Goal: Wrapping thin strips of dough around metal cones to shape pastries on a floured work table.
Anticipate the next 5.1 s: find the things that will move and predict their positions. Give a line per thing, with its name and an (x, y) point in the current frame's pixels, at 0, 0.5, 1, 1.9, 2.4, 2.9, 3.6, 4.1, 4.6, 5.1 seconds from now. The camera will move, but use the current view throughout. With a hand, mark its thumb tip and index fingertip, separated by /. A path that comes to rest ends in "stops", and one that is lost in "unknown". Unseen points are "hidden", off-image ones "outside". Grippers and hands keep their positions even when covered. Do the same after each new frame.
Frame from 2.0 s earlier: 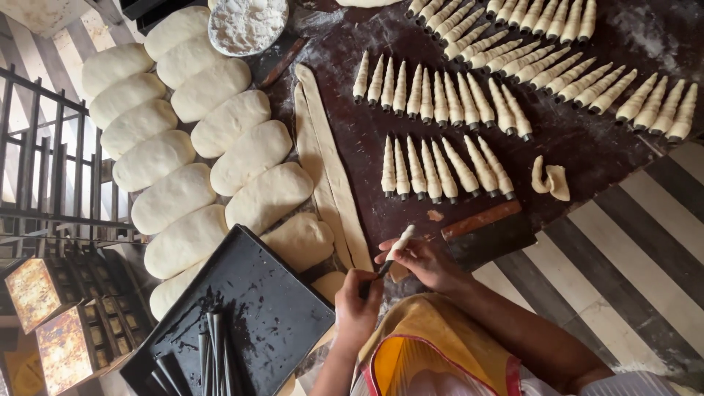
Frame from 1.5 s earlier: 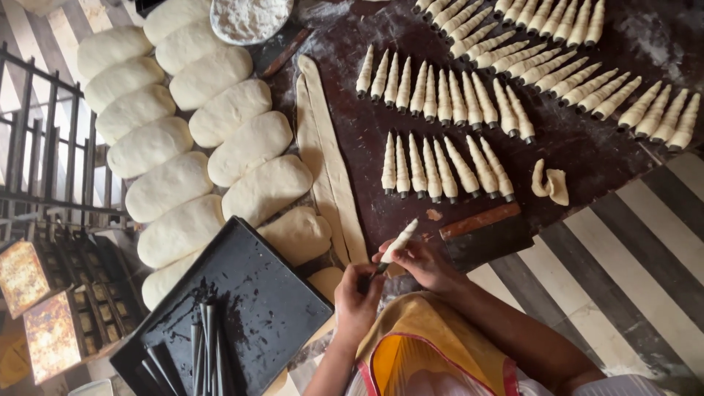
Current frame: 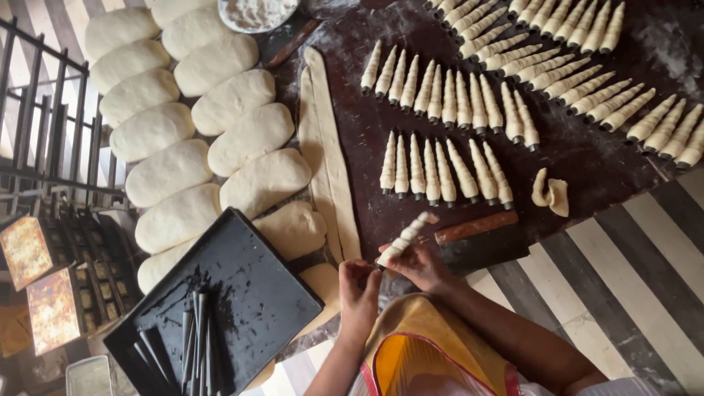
metal cone wrapped in dough: (401, 241) (431, 228) (458, 213) (478, 196) (471, 211) (447, 217) (395, 259) (394, 255) (391, 259) (384, 250)
short flat dough scrap: (559, 197) (559, 197) (546, 192) (584, 207) (538, 226) (488, 240) (365, 299) (359, 301) (353, 308) (343, 290)
left hand: (377, 273)/(366, 265) (413, 255)/(403, 238) (450, 232)/(442, 219) (491, 224)/(484, 219) (487, 239)/(479, 233) (456, 248)/(446, 243) (375, 294)/(367, 274) (360, 287)/(352, 277) (360, 290)/(352, 285) (351, 286)/(353, 287)
right hand: (390, 262)/(384, 250) (417, 250)/(409, 239) (531, 205)/(536, 205) (506, 227)/(497, 225) (489, 234)/(480, 230) (456, 237)/(445, 232) (386, 293)/(381, 285) (380, 278)/(375, 268) (375, 280)/(370, 269) (371, 278)/(362, 269)

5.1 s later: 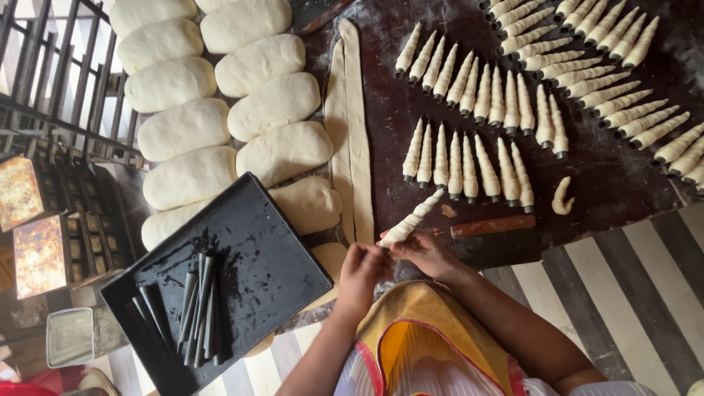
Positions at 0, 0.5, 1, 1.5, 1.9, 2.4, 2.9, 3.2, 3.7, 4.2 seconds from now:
metal cone wrapped in dough: (410, 221) (394, 219) (388, 214) (398, 212) (409, 219) (431, 221) (485, 205) (489, 215) (483, 195) (492, 172)
left hand: (376, 251)/(377, 252) (373, 255)/(368, 255) (376, 252)/(368, 249) (378, 252)/(369, 249) (379, 252)/(379, 251) (407, 253)/(402, 248) (482, 245)/(475, 242) (507, 237)/(488, 215) (504, 211)/(483, 199) (513, 182)/(490, 175)
right hand: (394, 247)/(384, 238) (389, 250)/(382, 248) (389, 247)/(382, 244) (396, 247)/(388, 242) (399, 248)/(392, 244) (416, 249)/(413, 242) (476, 236)/(457, 228) (485, 264)/(473, 252) (491, 228)/(481, 224) (512, 195)/(501, 191)

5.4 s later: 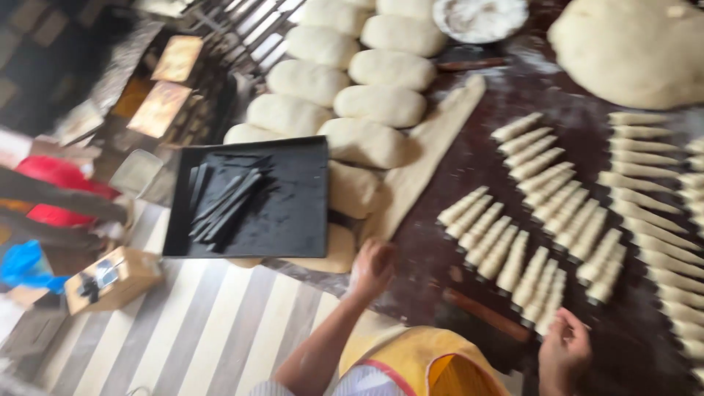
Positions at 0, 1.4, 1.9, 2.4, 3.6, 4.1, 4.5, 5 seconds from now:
metal cone wrapped in dough: hidden hidden hidden (360, 205) (350, 244) (349, 248) (353, 250) (377, 266)
long thin dough strip: (429, 163) (429, 163) (412, 130) (366, 193) (376, 206) (376, 211) (375, 217) (372, 224)
right hand: (558, 317)/(557, 314) (464, 108)/(479, 103) (477, 85)/(484, 86) (397, 219)/(393, 210) (370, 234)/(383, 217) (366, 241)/(365, 232) (359, 248)/(357, 242) (381, 265)/(377, 258)

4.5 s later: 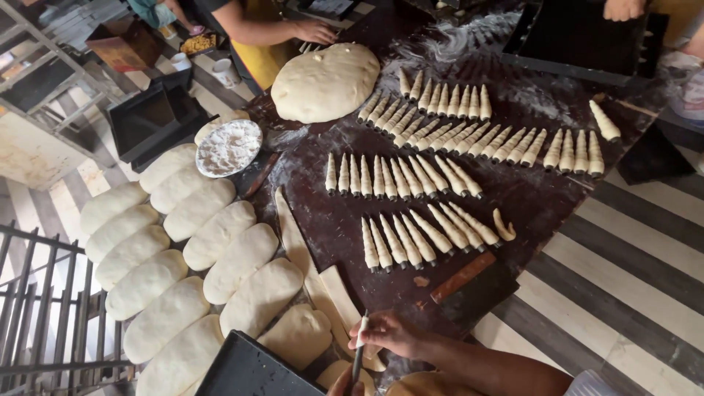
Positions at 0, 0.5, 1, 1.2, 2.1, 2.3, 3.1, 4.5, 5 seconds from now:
metal cone wrapped in dough: (360, 346) (386, 328) (404, 305) (403, 298) (389, 291) (383, 293) (382, 292) (372, 309) (354, 322)
long thin dough strip: (343, 303) (348, 308) (357, 300) (359, 298) (337, 304) (330, 309) (336, 301) (324, 296) (304, 310)
left hand: (354, 381)/(356, 365) (384, 364)/(376, 352) (388, 352)/(390, 353) (390, 348)/(385, 344) (381, 338)/(381, 336) (375, 340)/(376, 340) (384, 338)/(382, 334) (361, 357)/(359, 353) (343, 364)/(342, 363)
right hand: (362, 335)/(356, 335) (387, 322)/(379, 323) (403, 309)/(393, 310) (406, 308)/(397, 312) (396, 311)/(383, 309) (391, 312)/(377, 310) (393, 316)/(378, 313) (377, 344)/(361, 334) (358, 356)/(346, 339)

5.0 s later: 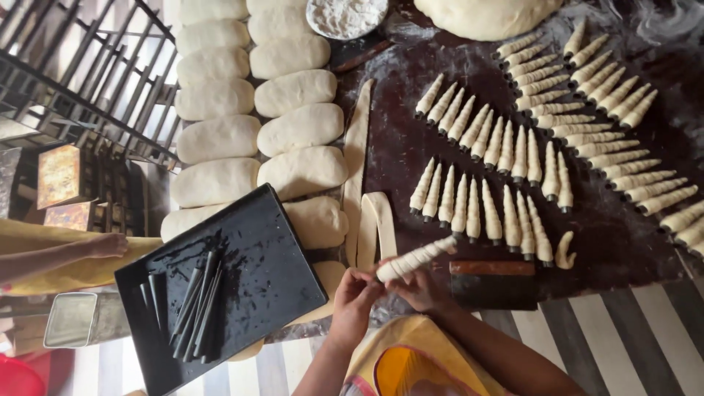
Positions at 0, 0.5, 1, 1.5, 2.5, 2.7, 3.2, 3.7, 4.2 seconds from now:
metal cone wrapped in dough: (414, 260) (410, 252) (407, 251) (402, 250) (384, 235) (390, 235) (404, 177) (411, 180) (411, 180)
long thin dough strip: (384, 224) (377, 220) (363, 225) (372, 228) (381, 227) (381, 227) (381, 227) (355, 213) (353, 239)
left hand: (372, 281)/(371, 280) (369, 273)/(365, 270) (366, 273)/(364, 271) (374, 275)/(358, 256) (390, 254)/(374, 239) (390, 255)/(378, 238) (402, 194)/(394, 182) (365, 267)/(365, 255) (218, 302)/(209, 300)
right hand: (386, 282)/(383, 263) (381, 274)/(378, 258) (380, 276)/(377, 259) (379, 277)/(377, 271) (380, 273)/(376, 269) (383, 263)/(380, 265) (392, 267)/(392, 257) (384, 278)/(382, 271) (415, 218)/(394, 226)

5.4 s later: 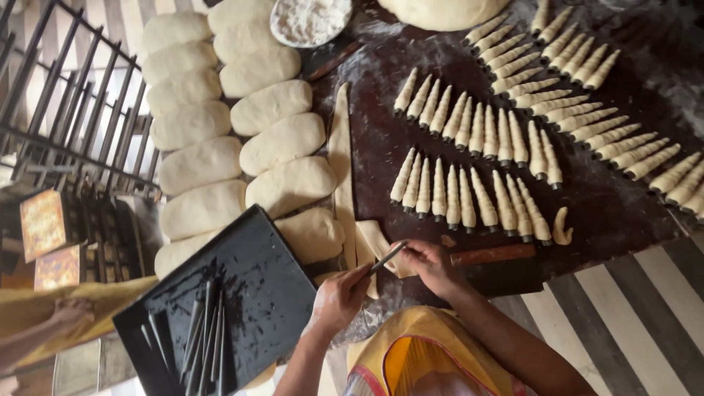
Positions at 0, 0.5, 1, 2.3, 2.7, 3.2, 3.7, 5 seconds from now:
long thin dough strip: (382, 246) (402, 240) (413, 243) (399, 259) (385, 253) (364, 255) (358, 263) (372, 266)
metal cone wrapped in dough: (385, 260) (389, 275) (385, 269) (390, 264) (392, 261) (402, 260) stops
left hand: (368, 279)/(370, 264) (375, 290)/(382, 286) (367, 291)/(374, 286) (352, 277)/(360, 277) (356, 280)/(360, 274) (356, 278)/(366, 276) (359, 278)/(365, 276) (363, 278)/(366, 275)
right hand: (402, 250)/(394, 248) (399, 246)/(392, 230) (395, 254)/(383, 253) (394, 265)/(388, 257) (392, 266)/(385, 257) (393, 271)/(386, 260) (392, 276)/(386, 261) (384, 279)/(379, 262)

